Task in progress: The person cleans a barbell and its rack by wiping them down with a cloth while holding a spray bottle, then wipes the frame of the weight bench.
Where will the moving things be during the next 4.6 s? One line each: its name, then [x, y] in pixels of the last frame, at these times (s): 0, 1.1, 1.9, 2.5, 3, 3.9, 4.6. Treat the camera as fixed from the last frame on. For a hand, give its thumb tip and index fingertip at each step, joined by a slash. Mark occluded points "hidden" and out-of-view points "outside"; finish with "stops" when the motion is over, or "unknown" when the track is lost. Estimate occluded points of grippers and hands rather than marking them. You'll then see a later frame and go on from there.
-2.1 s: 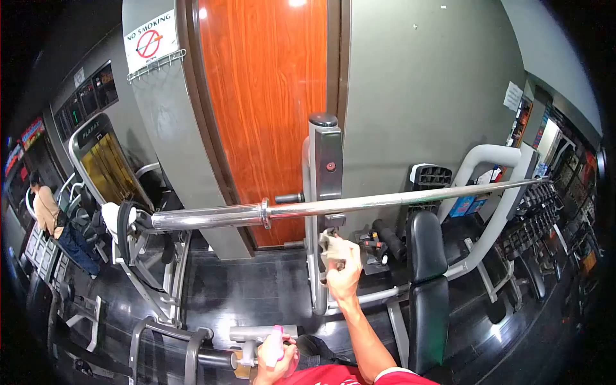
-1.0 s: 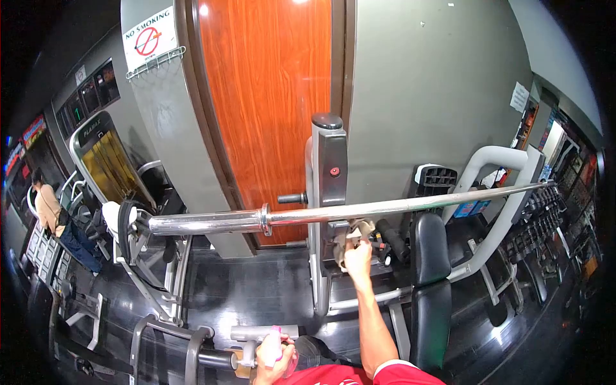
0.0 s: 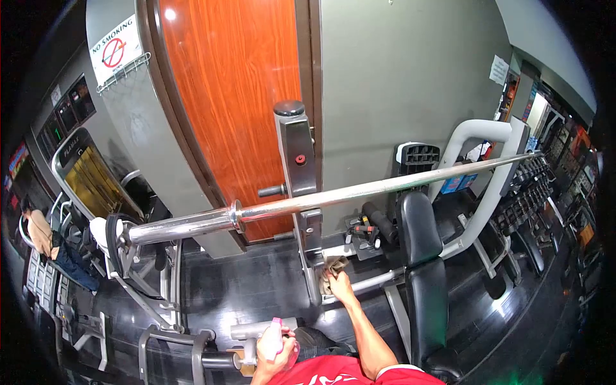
beige cleaning cloth: [333, 271] [339, 265] [303, 257] [320, 236] [346, 241] [312, 230] [313, 250]
pink spray bottle: [276, 340] [259, 350] [259, 351] [261, 347] [259, 341] stops
left hand: [293, 340]/[287, 331] [275, 347]/[268, 338] [275, 350]/[270, 342] [274, 343]/[270, 335] [273, 338]/[267, 330] stops
right hand: [326, 273]/[330, 276] [340, 259]/[337, 259] [316, 258]/[312, 248] [321, 233]/[315, 235] [333, 252]/[341, 239] [316, 247]/[320, 216] [311, 265]/[313, 242]

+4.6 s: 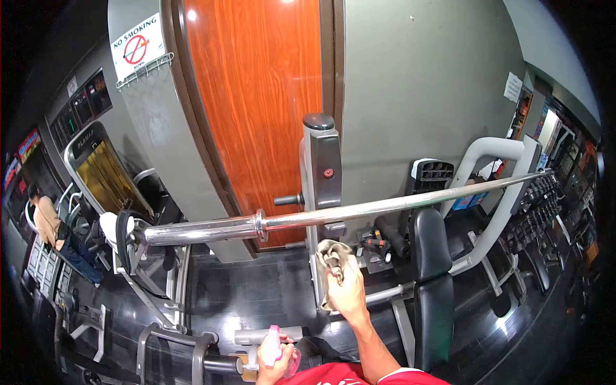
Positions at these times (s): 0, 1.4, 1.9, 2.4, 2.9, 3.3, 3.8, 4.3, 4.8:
beige cleaning cloth: [333, 262] [348, 258] [349, 204] [358, 238] [369, 236] [356, 197] [354, 200] [390, 211] [355, 250]
pink spray bottle: [274, 347] [287, 332] [284, 336] [287, 338] [277, 349] [278, 346] [276, 349] [264, 350] [295, 341]
left hand: [288, 345]/[283, 338] [303, 330]/[297, 321] [301, 332]/[293, 323] [301, 335]/[295, 326] [292, 347]/[286, 339] [294, 344]/[288, 336] [292, 346]/[285, 338] [280, 347]/[273, 339] [310, 342]/[306, 331]
right hand: [330, 276]/[334, 254] [344, 267]/[352, 254] [354, 211]/[357, 192] [358, 240]/[361, 234] [378, 235]/[372, 225] [362, 211]/[360, 189] [364, 212]/[354, 192] [395, 219]/[391, 208] [364, 255]/[361, 234]

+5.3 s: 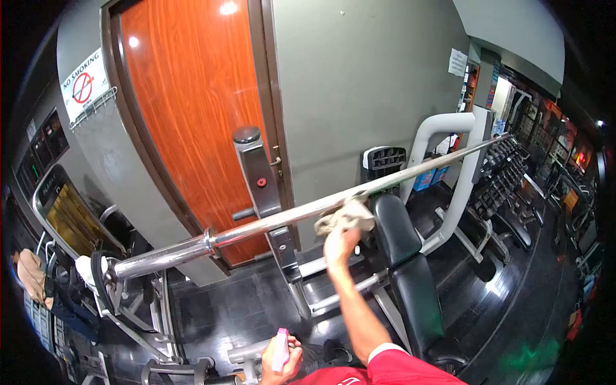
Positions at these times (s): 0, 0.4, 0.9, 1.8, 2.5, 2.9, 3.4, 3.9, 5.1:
beige cleaning cloth: [346, 218] [340, 234] [315, 230] [334, 186] [303, 205] [366, 183] [334, 207] [326, 209] [404, 204]
pink spray bottle: [281, 351] [283, 344] [286, 336] [315, 290] [322, 300] [309, 306] [313, 304] [306, 314] [318, 304]
left hand: [297, 350]/[291, 341] [298, 344]/[291, 334] [302, 334]/[295, 325] [332, 285]/[323, 278] [338, 294]/[329, 288] [324, 301]/[315, 293] [330, 297]/[321, 289] [321, 306]/[311, 300] [336, 298]/[327, 290]
right hand: [342, 216]/[341, 216] [351, 231]/[343, 229] [317, 230]/[312, 223] [334, 203]/[331, 184] [315, 214]/[297, 198] [373, 189]/[365, 175] [345, 220]/[332, 204] [334, 227]/[322, 210] [414, 205]/[410, 197]

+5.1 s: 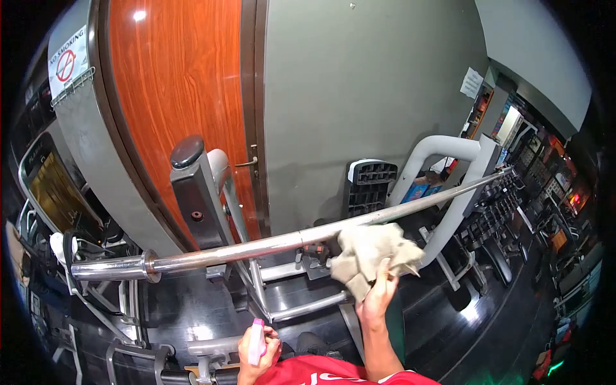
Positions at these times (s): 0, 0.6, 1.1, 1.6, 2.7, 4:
beige cleaning cloth: [373, 254] [344, 219] [319, 262] [351, 260] [305, 221] [322, 228]
right hand: [385, 260]/[384, 246] [342, 238]/[342, 219] [337, 249]/[322, 246] [369, 257]/[364, 244] [317, 234]/[315, 217] [324, 238]/[327, 216]

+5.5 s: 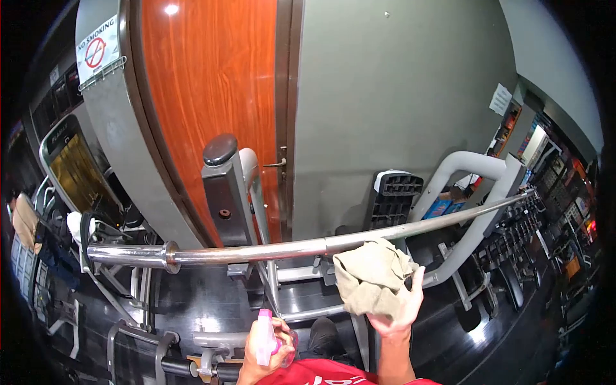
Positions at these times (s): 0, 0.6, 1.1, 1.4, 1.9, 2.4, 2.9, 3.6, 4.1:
beige cleaning cloth: [373, 277] [389, 191] [377, 159] [372, 161] [369, 159] [366, 162] [364, 163] [304, 145] [240, 189]
pink spray bottle: [267, 339] [257, 302] [284, 262] [294, 261] [294, 223] [278, 160] [281, 184] [289, 174] [310, 272]
left hand: [296, 348]/[276, 324] [291, 302]/[259, 283] [306, 249]/[282, 248] [317, 247]/[293, 244] [313, 216]/[295, 215] [299, 154]/[284, 148] [297, 178]/[283, 182] [311, 165]/[292, 152] [347, 254]/[279, 253]
right hand: [419, 265]/[389, 248] [414, 165]/[390, 162] [387, 130]/[365, 140] [378, 133]/[358, 144] [375, 132]/[355, 143] [373, 136]/[353, 148] [369, 135]/[350, 150] [306, 123]/[291, 132] [251, 207]/[239, 189]

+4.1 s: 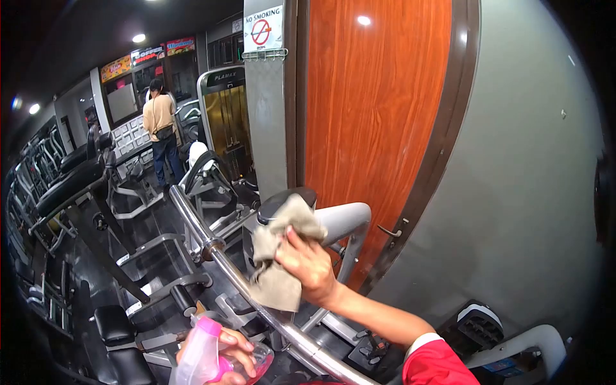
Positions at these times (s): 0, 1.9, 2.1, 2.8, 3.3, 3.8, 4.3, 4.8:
beige cleaning cloth: [282, 250] [304, 247] [302, 277] [310, 296] [360, 202] [356, 199] [339, 208] [331, 220]
pink spray bottle: [212, 358] [248, 340] [244, 337] [229, 307] [289, 296] [289, 292] [287, 290] [290, 297]
left hand: [244, 381]/[223, 328] [274, 353]/[264, 319] [269, 353]/[254, 317] [275, 328]/[249, 281] [324, 312]/[307, 277] [319, 309]/[300, 277] [309, 305]/[305, 267] [318, 307]/[303, 279]
right hand: [284, 270]/[275, 252] [296, 260]/[304, 245] [297, 290]/[301, 276] [323, 304]/[312, 292] [352, 225]/[352, 210] [366, 204]/[359, 197] [351, 214]/[342, 201] [340, 231]/[334, 218]

